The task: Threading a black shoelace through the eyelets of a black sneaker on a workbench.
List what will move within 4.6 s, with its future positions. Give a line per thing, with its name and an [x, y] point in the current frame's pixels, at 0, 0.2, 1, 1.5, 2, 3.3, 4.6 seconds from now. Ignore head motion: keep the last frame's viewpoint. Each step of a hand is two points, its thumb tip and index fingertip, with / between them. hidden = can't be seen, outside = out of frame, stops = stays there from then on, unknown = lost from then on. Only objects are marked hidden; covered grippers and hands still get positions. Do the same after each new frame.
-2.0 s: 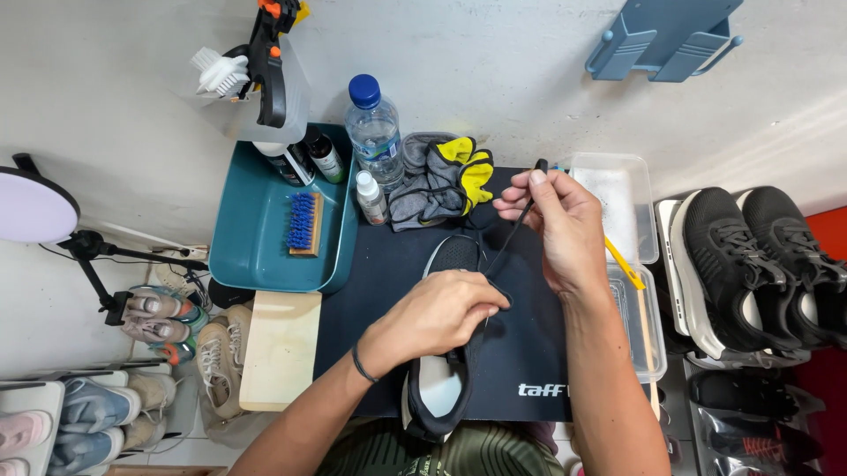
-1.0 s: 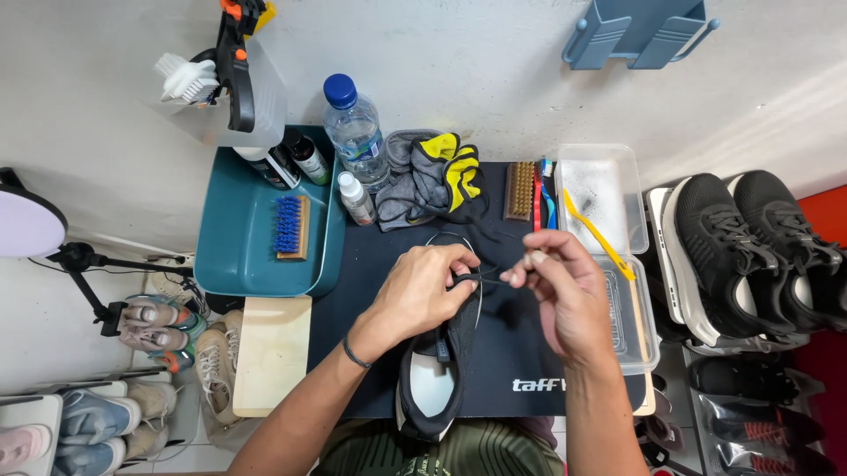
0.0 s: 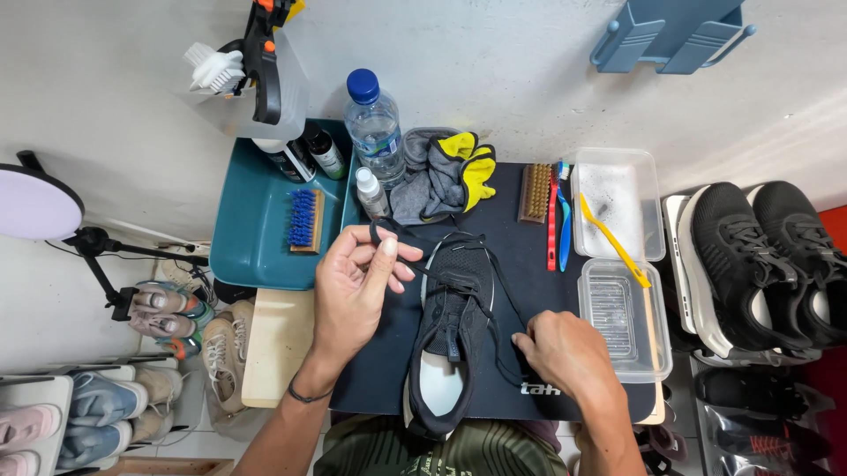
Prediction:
left hand: [393, 242]/[395, 243] [405, 262]/[408, 265] [365, 272]/[372, 271] [394, 290]/[394, 276] [438, 279]/[456, 265] [422, 289]/[412, 300] [451, 289]/[447, 283]
right hand: [518, 337]/[549, 360] [508, 313]/[512, 302] [514, 315]/[510, 327] [474, 306]/[475, 294] [481, 295]/[480, 287] [504, 349]/[512, 315] [482, 282]/[475, 275]

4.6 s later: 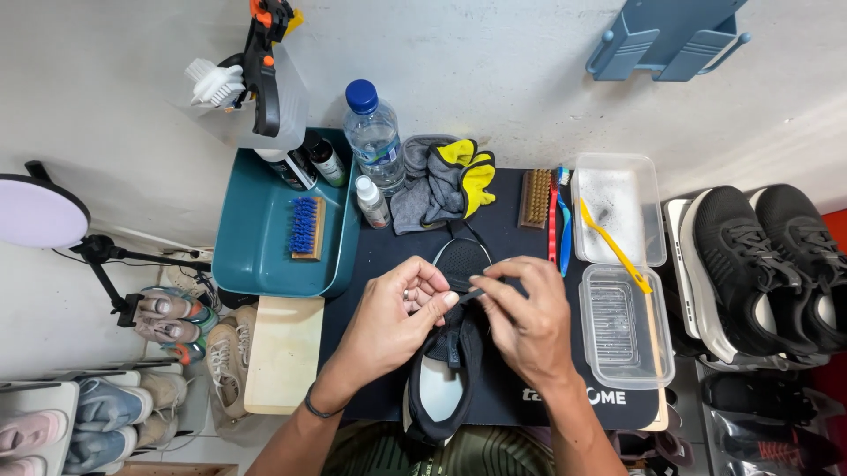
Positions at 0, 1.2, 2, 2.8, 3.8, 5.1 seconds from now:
black shoelace: [466, 295] [472, 285] [465, 291] [457, 290] [447, 295] [442, 294]
left hand: [450, 296]/[446, 290] [443, 294]/[443, 280] [455, 297]/[453, 289] [442, 292]/[449, 280] [426, 302]/[435, 289] [430, 309]/[436, 298]
right hand: [481, 289]/[474, 282] [511, 274]/[504, 266] [477, 296]/[470, 289] [475, 288]/[459, 273] [457, 299]/[453, 298] [445, 297]/[452, 307]

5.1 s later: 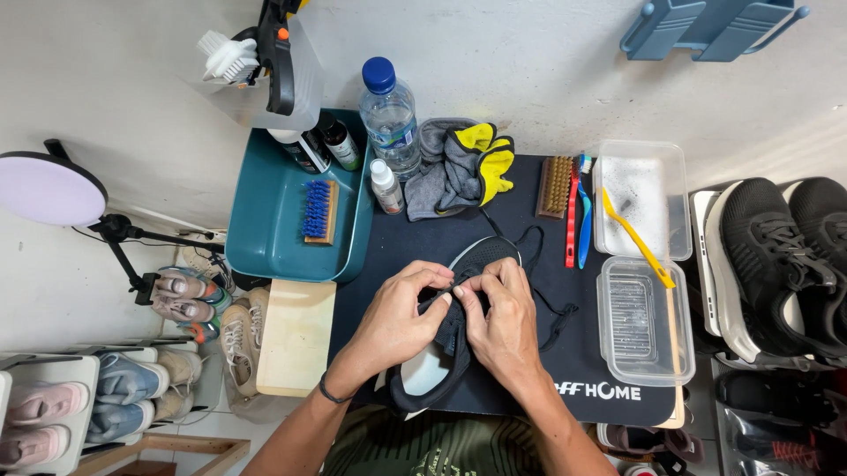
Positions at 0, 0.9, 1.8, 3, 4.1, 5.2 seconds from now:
left hand: [445, 298]/[451, 287] [416, 258]/[425, 261] [457, 287]/[456, 282] [440, 264]/[446, 264] [416, 253]/[426, 256] [422, 254]/[427, 257]
right hand: [460, 287]/[466, 297] [461, 298]/[471, 288] [467, 299]/[471, 289] [465, 298]/[472, 287] [476, 300]/[480, 277] [494, 283]/[490, 270]

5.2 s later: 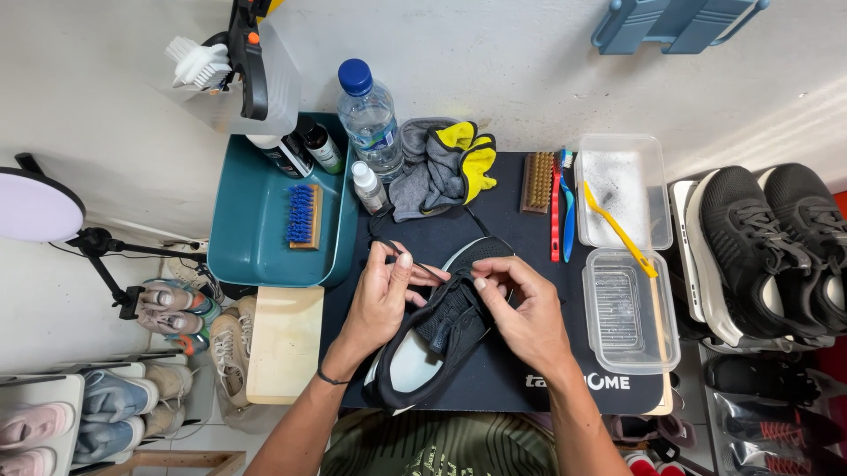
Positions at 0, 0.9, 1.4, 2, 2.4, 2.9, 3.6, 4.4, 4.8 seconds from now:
black sneaker: [443, 324] [446, 324] [449, 323] [456, 311] [462, 303] [464, 304] [467, 302] [452, 305] [457, 308]
black shoelace: [447, 280] [451, 280] [448, 282] [458, 287] [475, 283] [485, 299] [493, 314] [482, 298] [484, 295]
left hand: [408, 255]/[413, 258] [426, 265]/[430, 273] [417, 268]/[418, 272] [426, 293]/[420, 294] [443, 299]/[421, 302] [445, 305]/[429, 292] [467, 311]/[478, 317] [475, 320]/[478, 325] [478, 310]/[483, 314]
right hand: [481, 282]/[476, 268] [480, 288]/[473, 279] [467, 324]/[453, 320] [486, 336]/[483, 347] [486, 328]/[471, 321] [497, 326]/[496, 343] [487, 345]/[483, 362] [487, 278]/[478, 285] [470, 331]/[474, 336]

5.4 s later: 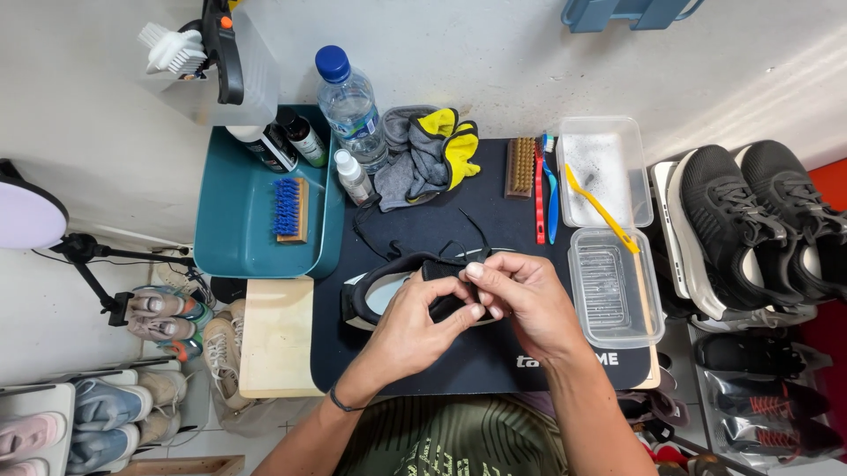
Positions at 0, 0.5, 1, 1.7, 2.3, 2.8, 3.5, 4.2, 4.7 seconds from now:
left hand: [486, 306]/[483, 301] [482, 303]/[483, 307] [471, 280]/[470, 285] [480, 299]/[474, 309] [463, 287]/[485, 304] [468, 269]/[493, 266] [465, 311]/[469, 300] stops
right hand: [470, 265]/[474, 285] [465, 235]/[461, 261] [474, 309]/[468, 313] [477, 217]/[465, 227] [490, 237]/[487, 275] [465, 307]/[455, 293] [479, 279]/[480, 278] [476, 292]/[470, 290] [490, 296]/[477, 300]

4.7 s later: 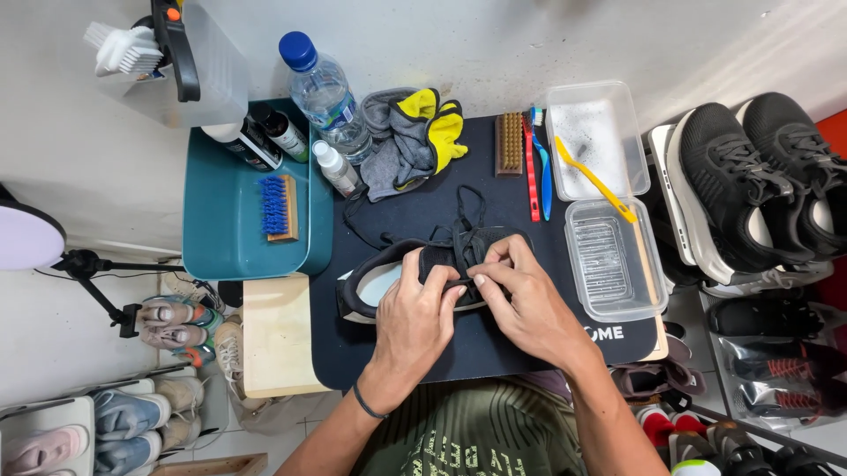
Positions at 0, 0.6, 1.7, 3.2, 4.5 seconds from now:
black shoelace: [464, 245] [469, 251] [471, 260] [461, 263] [464, 285]
right hand: [481, 277]/[469, 282] [478, 297]/[482, 313] [474, 289]/[471, 306] [470, 290]/[466, 299] [472, 343]/[482, 346]

